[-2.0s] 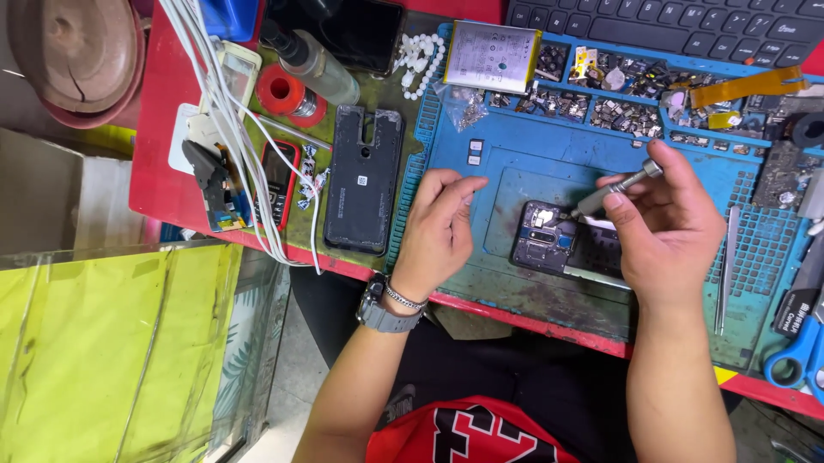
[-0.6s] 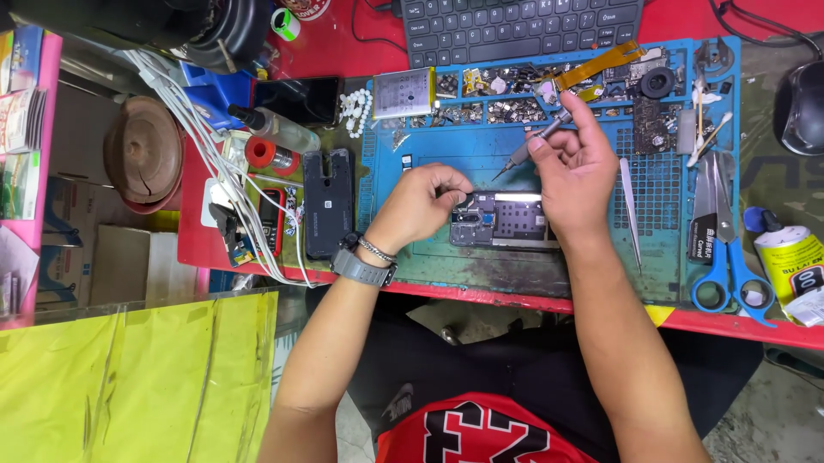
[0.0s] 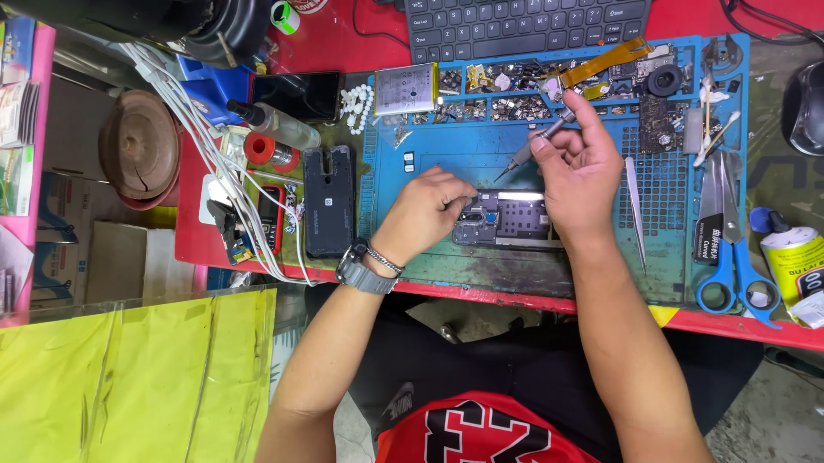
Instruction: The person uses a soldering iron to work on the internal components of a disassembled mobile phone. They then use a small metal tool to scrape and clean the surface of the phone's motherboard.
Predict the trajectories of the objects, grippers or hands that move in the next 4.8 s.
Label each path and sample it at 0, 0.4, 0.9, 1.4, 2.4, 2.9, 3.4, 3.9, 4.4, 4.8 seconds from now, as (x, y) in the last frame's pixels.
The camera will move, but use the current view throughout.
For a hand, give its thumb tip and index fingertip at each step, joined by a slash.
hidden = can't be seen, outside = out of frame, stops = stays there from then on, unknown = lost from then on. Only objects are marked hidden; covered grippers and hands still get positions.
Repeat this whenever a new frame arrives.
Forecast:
left hand: (468, 198)/(477, 197) (467, 205)/(461, 193) (473, 200)/(453, 193) (462, 211)/(465, 207) (466, 200)/(464, 197) (463, 201)/(462, 200) (468, 198)/(468, 201) (463, 211)/(472, 207) (459, 212)/(468, 203) (466, 205)/(468, 197)

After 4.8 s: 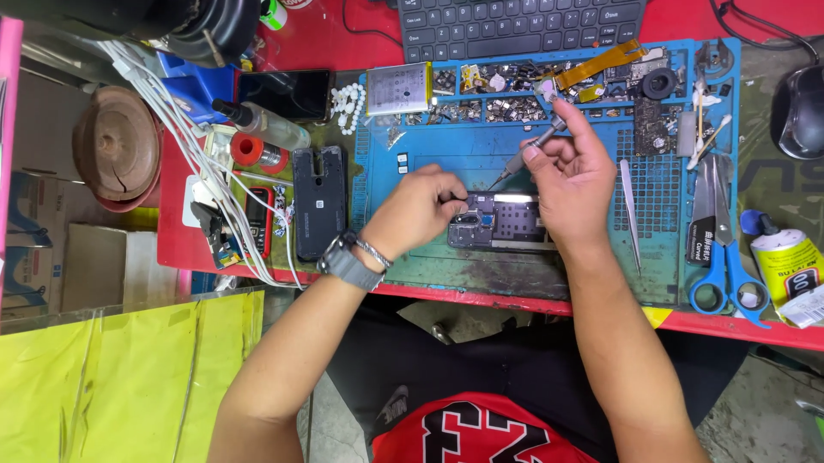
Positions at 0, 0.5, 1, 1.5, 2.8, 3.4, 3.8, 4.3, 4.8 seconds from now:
grey precision screwdriver: (527, 154) (521, 155) (513, 159) (512, 163) (512, 158) (508, 162) (480, 187) (467, 196) (455, 204)
left hand: (461, 207)/(463, 198) (462, 208)/(464, 190) (456, 212)/(464, 196) (461, 211)/(463, 197) (416, 203)/(425, 209) (427, 229)/(417, 226) (452, 224)/(449, 220) (450, 224)/(454, 218) (446, 234)/(453, 219)
right hand: (527, 150)/(557, 102) (521, 153)/(549, 103) (508, 161)/(531, 113) (510, 162)/(533, 114) (507, 164)/(530, 116) (501, 172)/(523, 121) (475, 199)/(484, 154) (466, 203)/(463, 170) (455, 207)/(440, 186)

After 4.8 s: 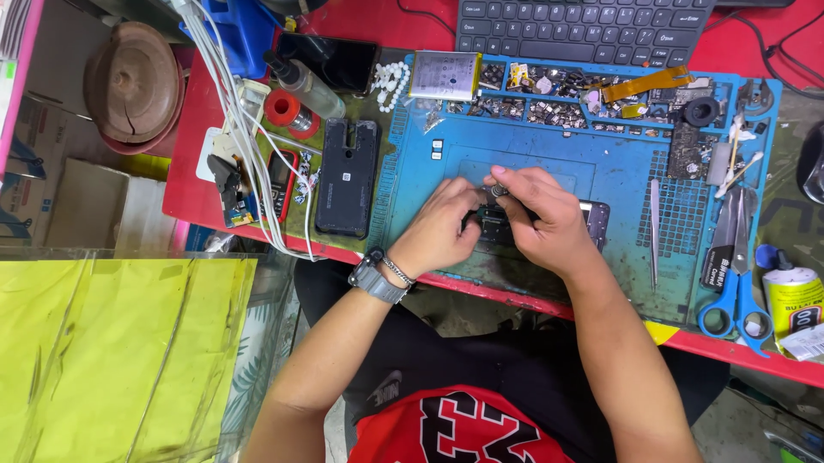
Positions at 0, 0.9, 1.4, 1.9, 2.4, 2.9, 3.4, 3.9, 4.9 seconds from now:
grey precision screwdriver: (489, 194) (489, 196) (486, 200) (762, 218) (776, 257) stops
yellow paper sheet: (661, 332) (661, 332) (661, 332) (661, 332) (661, 332) (657, 344) (696, 356) outside (810, 244)
right hand: (494, 195)/(487, 171) (493, 199)/(488, 179) (488, 199)/(478, 180) (750, 231)/(808, 200) (788, 282)/(795, 279) (680, 368)/(669, 369) (745, 393)/(735, 397) outside outside

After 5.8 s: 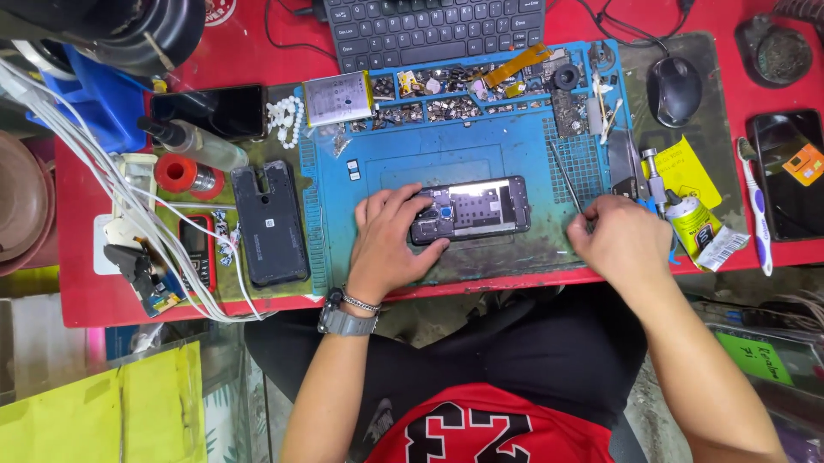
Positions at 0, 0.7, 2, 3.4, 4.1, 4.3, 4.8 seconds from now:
metal tweezers: (566, 183) (576, 199) (559, 249) (538, 245) stops
left hand: (446, 243)/(431, 203) (442, 245)/(431, 212) (446, 246)/(436, 208) (521, 223)/(510, 216) stops
right hand: (581, 220)/(590, 221) (598, 236)/(611, 234) (566, 281)/(561, 246) (555, 283)/(546, 255) (553, 267)/(544, 247) stops

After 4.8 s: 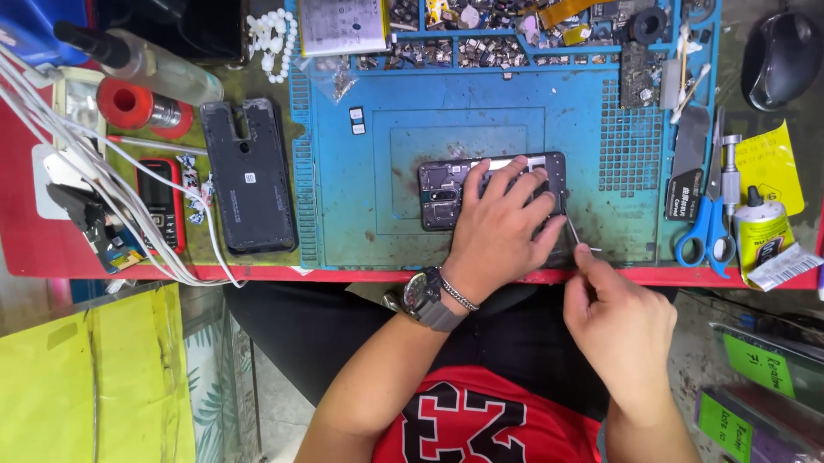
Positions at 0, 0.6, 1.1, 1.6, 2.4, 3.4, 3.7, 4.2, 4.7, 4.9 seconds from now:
metal tweezers: (575, 238) (572, 230) (570, 230) (573, 234) (578, 233) (577, 222) (572, 217) (576, 217) (575, 210) (576, 219)
left hand: (559, 219)/(547, 208) (560, 218)/(546, 209) (558, 218)/(543, 213) (560, 217)/(544, 211) (566, 218)/(545, 211) (566, 216)/(556, 201) (564, 214)/(557, 200) stops
right hand: (589, 275)/(580, 250) (581, 266)/(575, 243) (578, 268)/(575, 243) (586, 272)/(578, 247) (590, 266)/(586, 239) (579, 248)/(575, 226) (576, 250)/(569, 228) (584, 251)/(578, 231) (583, 237)/(573, 223) (584, 250)/(575, 233)

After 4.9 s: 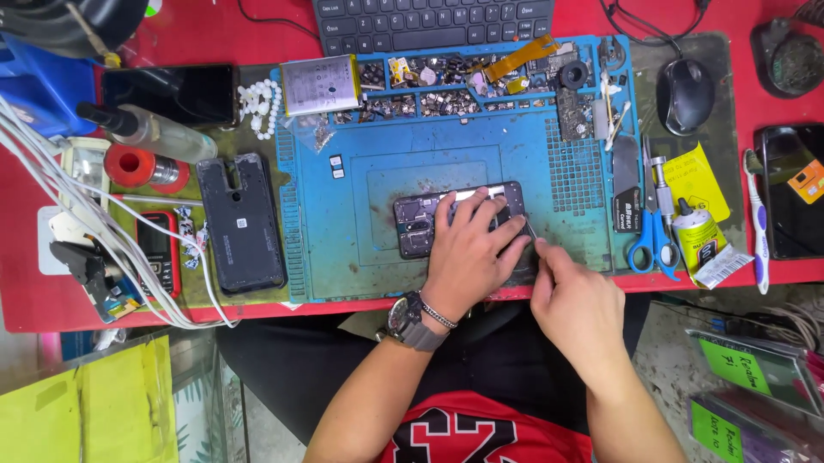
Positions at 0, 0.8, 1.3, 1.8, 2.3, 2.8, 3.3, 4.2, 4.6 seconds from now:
metal tweezers: (536, 238) (532, 229) (531, 225) (534, 226) (530, 223) (533, 226) (532, 222) (530, 215) (530, 214)
right hand: (545, 264)/(537, 250) (538, 256)/(531, 243) (540, 248)/(532, 238) (541, 250)/(534, 235) (541, 248)/(531, 233) (540, 254)/(532, 237) (541, 249)/(532, 232) (538, 239)/(532, 227) (536, 238)/(530, 222)

